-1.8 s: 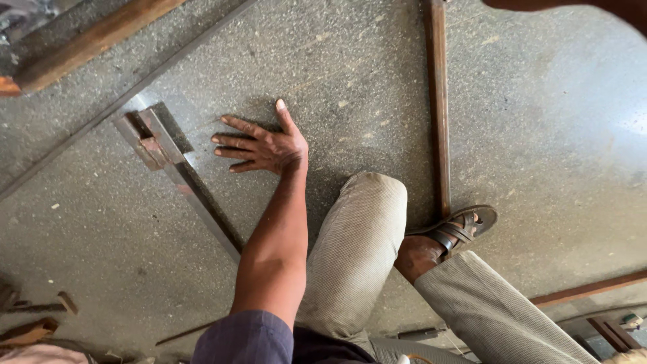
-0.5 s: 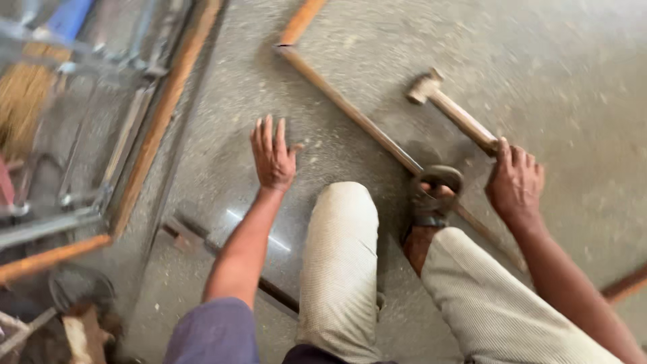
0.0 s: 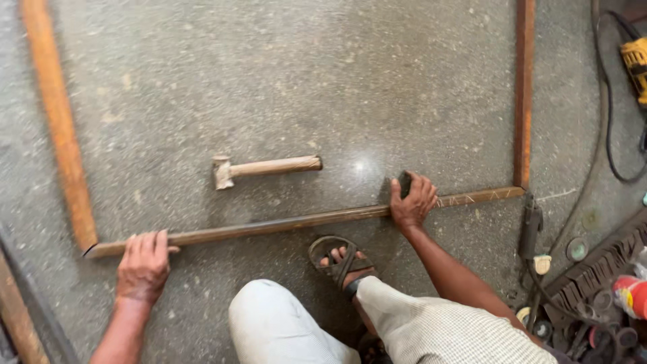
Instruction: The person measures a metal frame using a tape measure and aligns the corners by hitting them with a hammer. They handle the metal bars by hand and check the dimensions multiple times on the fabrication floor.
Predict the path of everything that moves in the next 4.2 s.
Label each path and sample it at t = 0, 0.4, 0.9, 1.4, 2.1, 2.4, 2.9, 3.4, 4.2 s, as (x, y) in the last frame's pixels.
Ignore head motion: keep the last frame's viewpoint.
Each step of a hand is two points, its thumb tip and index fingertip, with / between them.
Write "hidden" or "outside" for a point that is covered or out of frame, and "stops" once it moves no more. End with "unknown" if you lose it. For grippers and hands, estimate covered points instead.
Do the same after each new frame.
tape measure: (542, 264) (542, 264) (542, 264) (542, 264) (542, 264) (542, 264) (542, 264) (548, 263) (438, 191)
rusty rectangular metal frame: (308, 220) (314, 228) (310, 221) (310, 221) (313, 221) (309, 223) (321, 220) (319, 226) (325, 222)
left hand: (172, 247)/(163, 232) (173, 249)/(168, 233) (175, 245)/(169, 233) (171, 244)/(169, 230) (175, 247)/(169, 237) (177, 253)/(170, 237) (165, 255)/(158, 245) (202, 264)/(177, 237) (252, 177)/(246, 166)
right hand: (394, 183)/(410, 175) (397, 183)/(412, 175) (398, 179)/(415, 170) (399, 181)/(414, 168) (405, 179)/(416, 169) (424, 188)/(434, 180) (504, 250)/(517, 250) (537, 258)/(548, 275) (445, 189)/(435, 187)

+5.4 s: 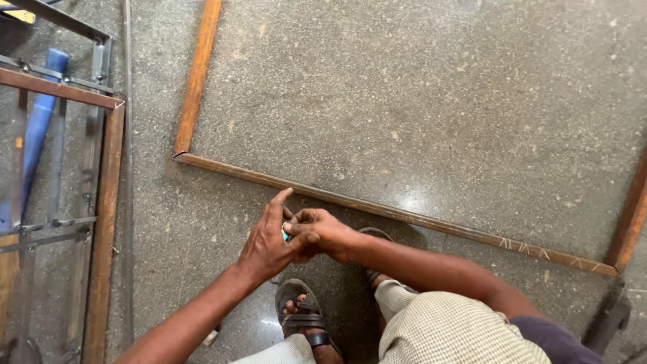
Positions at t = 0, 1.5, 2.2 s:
tape measure: (287, 233) (382, 96) (375, 94)
left hand: (316, 235)/(287, 186) (206, 206)/(204, 207) (213, 200)/(211, 204)
right hand: (291, 224)/(292, 225) (472, 37)/(468, 39) (467, 32)/(463, 32)

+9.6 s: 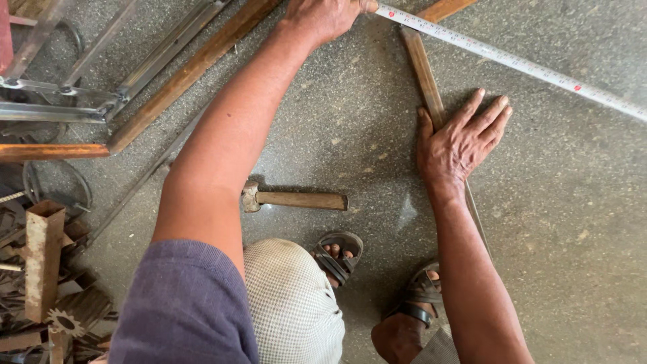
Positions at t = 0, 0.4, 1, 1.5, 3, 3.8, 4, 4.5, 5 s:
tape measure: (511, 61) (521, 69) (598, 100) (593, 96) (552, 100) (508, 75) (500, 71) (509, 74) (518, 78)
rusty rectangular metal frame: (469, 202) (469, 208) (465, 225) (462, 230) (463, 240) (458, 194) (459, 195) (462, 193) (421, 87)
left hand: (371, 3)/(365, 4) (370, 8)/(359, 5) (356, 10)/outside (356, 13)/(345, 2) (345, 25)/(339, 17) unknown
right hand: (421, 111)/(486, 91) (427, 111)/(487, 86) (432, 114)/(461, 87) (425, 127)/(451, 97) (434, 112)/(445, 107) (412, 106)/(435, 98) stops

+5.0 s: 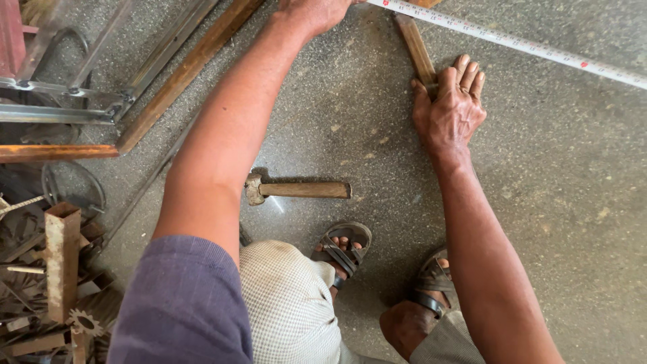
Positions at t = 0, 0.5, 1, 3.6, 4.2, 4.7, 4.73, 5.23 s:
tape measure: (524, 46) (535, 48) (536, 49) hidden (562, 60) (537, 42) (535, 41) (526, 37)
rusty rectangular metal frame: (425, 69) (397, 85) (401, 82) outside outside (546, 236) (544, 233) (505, 206)
right hand: (415, 83)/(440, 78) (416, 85)/(443, 79) (419, 87)/(444, 84) (477, 280)/(482, 272) (520, 265)/(547, 245) (458, 181)/(482, 162) (459, 180)/(482, 162) (462, 181)/(482, 179)

